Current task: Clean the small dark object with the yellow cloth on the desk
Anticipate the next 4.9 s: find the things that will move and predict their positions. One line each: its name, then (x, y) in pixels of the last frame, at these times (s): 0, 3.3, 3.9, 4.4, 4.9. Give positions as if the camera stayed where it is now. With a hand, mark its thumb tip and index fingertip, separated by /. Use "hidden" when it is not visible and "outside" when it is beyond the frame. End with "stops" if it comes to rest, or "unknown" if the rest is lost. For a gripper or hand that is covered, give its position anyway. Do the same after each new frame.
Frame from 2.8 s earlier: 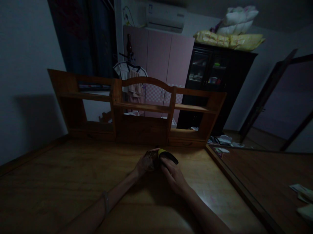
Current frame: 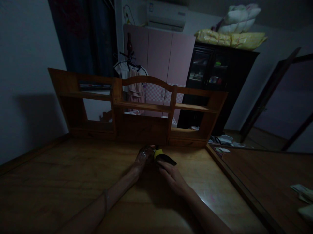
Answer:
small dark glass object: (147, 155) (153, 156) (153, 155) (156, 157) (156, 156)
left hand: (151, 151)/(153, 146) (152, 155)/(156, 160) (157, 155)/(154, 154) (159, 159)/(156, 157) (157, 157)/(156, 157)
right hand: (162, 170)/(157, 161) (166, 163)/(163, 155) (162, 169)/(158, 162) (162, 170)/(155, 167) (163, 177)/(156, 166)

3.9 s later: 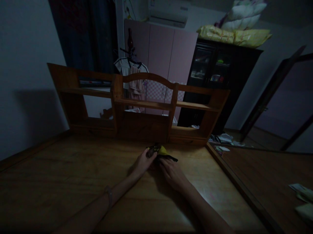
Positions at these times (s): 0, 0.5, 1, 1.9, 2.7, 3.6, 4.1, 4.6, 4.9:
right hand: (162, 166)/(158, 159) (162, 168)/(155, 164) (163, 174)/(156, 163) (164, 176)/(156, 162) stops

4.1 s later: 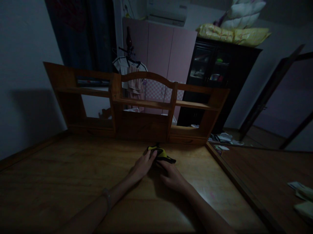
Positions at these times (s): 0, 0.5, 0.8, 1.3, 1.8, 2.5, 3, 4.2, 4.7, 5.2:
small dark glass object: (156, 153) (156, 153) (156, 154) (154, 153) (155, 153) (153, 152) (154, 153) (155, 156) (157, 155) (160, 160)
left hand: (155, 152)/(155, 152) (156, 152)/(156, 153) (158, 155)/(155, 153) (157, 153)/(155, 152) (157, 154)/(155, 153) (156, 152)/(155, 153) (156, 152)/(155, 153) (158, 155)/(155, 155) (158, 155)/(157, 153) (161, 163)/(158, 155)
right hand: (163, 177)/(156, 161) (163, 177)/(156, 161) (163, 177)/(155, 162) (160, 174)/(157, 165) (165, 174)/(157, 162) (165, 175)/(156, 162) (167, 165)/(158, 161) (162, 166)/(158, 166) (166, 160)/(167, 149) (169, 161)/(166, 151)

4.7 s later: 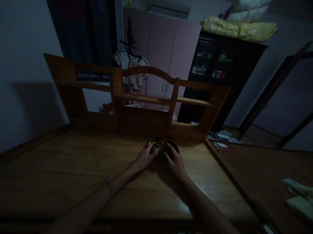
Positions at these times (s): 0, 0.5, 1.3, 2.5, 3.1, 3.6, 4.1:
small dark glass object: (157, 149) (160, 153) (161, 154) (161, 156) (160, 154) (161, 151) (159, 151)
left hand: (158, 148)/(158, 148) (162, 156)/(159, 149) (162, 158)/(159, 147) (162, 161)/(159, 149) (162, 152)/(162, 153) (158, 147)/(163, 153) (158, 146)/(158, 144)
right hand: (166, 153)/(167, 143) (169, 155)/(167, 146) (169, 155)/(167, 147) (169, 158)/(166, 148) (168, 156)/(167, 149) (172, 149)/(169, 145) (168, 157)/(166, 146)

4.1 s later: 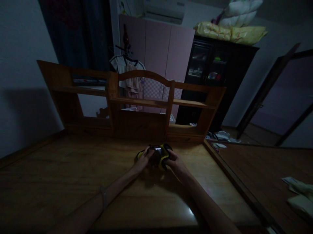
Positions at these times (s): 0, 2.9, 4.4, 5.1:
small dark glass object: (156, 155) (147, 148) (154, 152) (154, 158)
yellow cloth with dark trim: (164, 157) (159, 163) (164, 156) (159, 155)
left hand: (155, 150)/(155, 148) (147, 151)/(151, 152) (154, 153)/(153, 151) (156, 159)/(156, 155)
right hand: (165, 161)/(163, 150) (173, 150)/(173, 157) (170, 148)/(169, 148) (162, 159)/(156, 152)

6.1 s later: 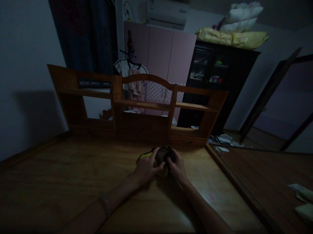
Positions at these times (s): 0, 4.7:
left hand: (162, 165)/(160, 150) (169, 170)/(166, 146)

